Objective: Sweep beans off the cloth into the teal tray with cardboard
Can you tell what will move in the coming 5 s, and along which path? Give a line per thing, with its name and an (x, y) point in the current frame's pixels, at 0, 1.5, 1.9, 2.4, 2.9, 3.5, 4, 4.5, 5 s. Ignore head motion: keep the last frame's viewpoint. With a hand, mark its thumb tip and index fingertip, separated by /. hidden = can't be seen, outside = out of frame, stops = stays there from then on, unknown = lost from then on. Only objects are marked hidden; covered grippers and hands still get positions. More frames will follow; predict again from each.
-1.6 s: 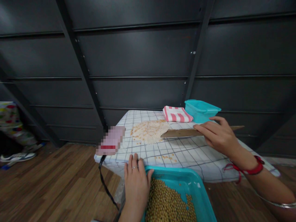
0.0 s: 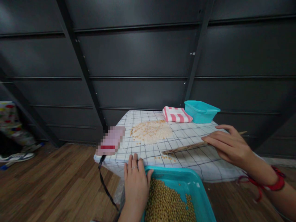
brown cardboard piece: (203, 144) (203, 138) (203, 145) (207, 155) (206, 173) (201, 158) (193, 126) (180, 115) (171, 112)
right hand: (214, 140)/(200, 139) (211, 136)/(196, 135) (212, 142)/(198, 141) (218, 152)/(204, 155) (229, 173)/(211, 174) (211, 157)/(197, 160) (196, 122)/(185, 121) (175, 110)/(171, 108) (159, 111)/(161, 107)

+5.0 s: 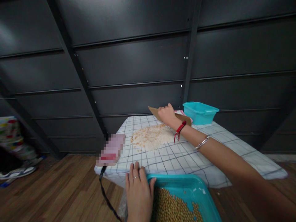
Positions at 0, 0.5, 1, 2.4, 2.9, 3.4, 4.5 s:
brown cardboard piece: (169, 117) (164, 116) (163, 119) hidden hidden hidden (162, 124)

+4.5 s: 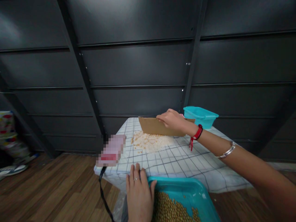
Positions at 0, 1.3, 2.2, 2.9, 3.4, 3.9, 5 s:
brown cardboard piece: (166, 126) (173, 131) (182, 139) (189, 146) (193, 150) (203, 147) (202, 156)
right hand: (162, 120)/(160, 121) (174, 127)/(168, 129) (188, 136)/(179, 138) (198, 144)/(188, 146) (204, 150)/(193, 150) (211, 145)/(201, 145) (215, 154)/(202, 156)

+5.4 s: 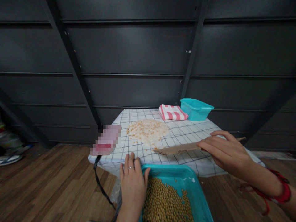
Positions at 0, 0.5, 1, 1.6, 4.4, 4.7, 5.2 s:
brown cardboard piece: (197, 146) (197, 145) (198, 146) (202, 152) hidden (207, 158) (205, 154)
right hand: (211, 145)/(197, 147) (209, 145)/(194, 146) (210, 146)/(196, 147) (218, 149)/(204, 153) unknown

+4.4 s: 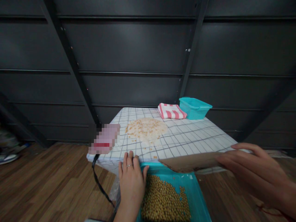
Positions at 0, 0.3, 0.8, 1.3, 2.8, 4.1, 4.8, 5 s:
brown cardboard piece: hidden (205, 156) (203, 152) hidden (204, 150) (196, 133) (198, 139) (194, 137)

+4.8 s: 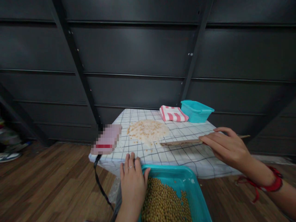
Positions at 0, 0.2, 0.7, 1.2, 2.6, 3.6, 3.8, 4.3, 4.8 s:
brown cardboard piece: (203, 141) (198, 139) (195, 141) (197, 141) (210, 155) (193, 145) (193, 146) (195, 144) (192, 140)
right hand: (210, 140)/(196, 139) (205, 138)/(192, 136) (202, 140)/(191, 140) (208, 140)/(197, 140) (227, 154)/(211, 157) (200, 144)/(189, 143) (201, 145)/(190, 145) (198, 143)/(189, 142) (194, 140)/(183, 139)

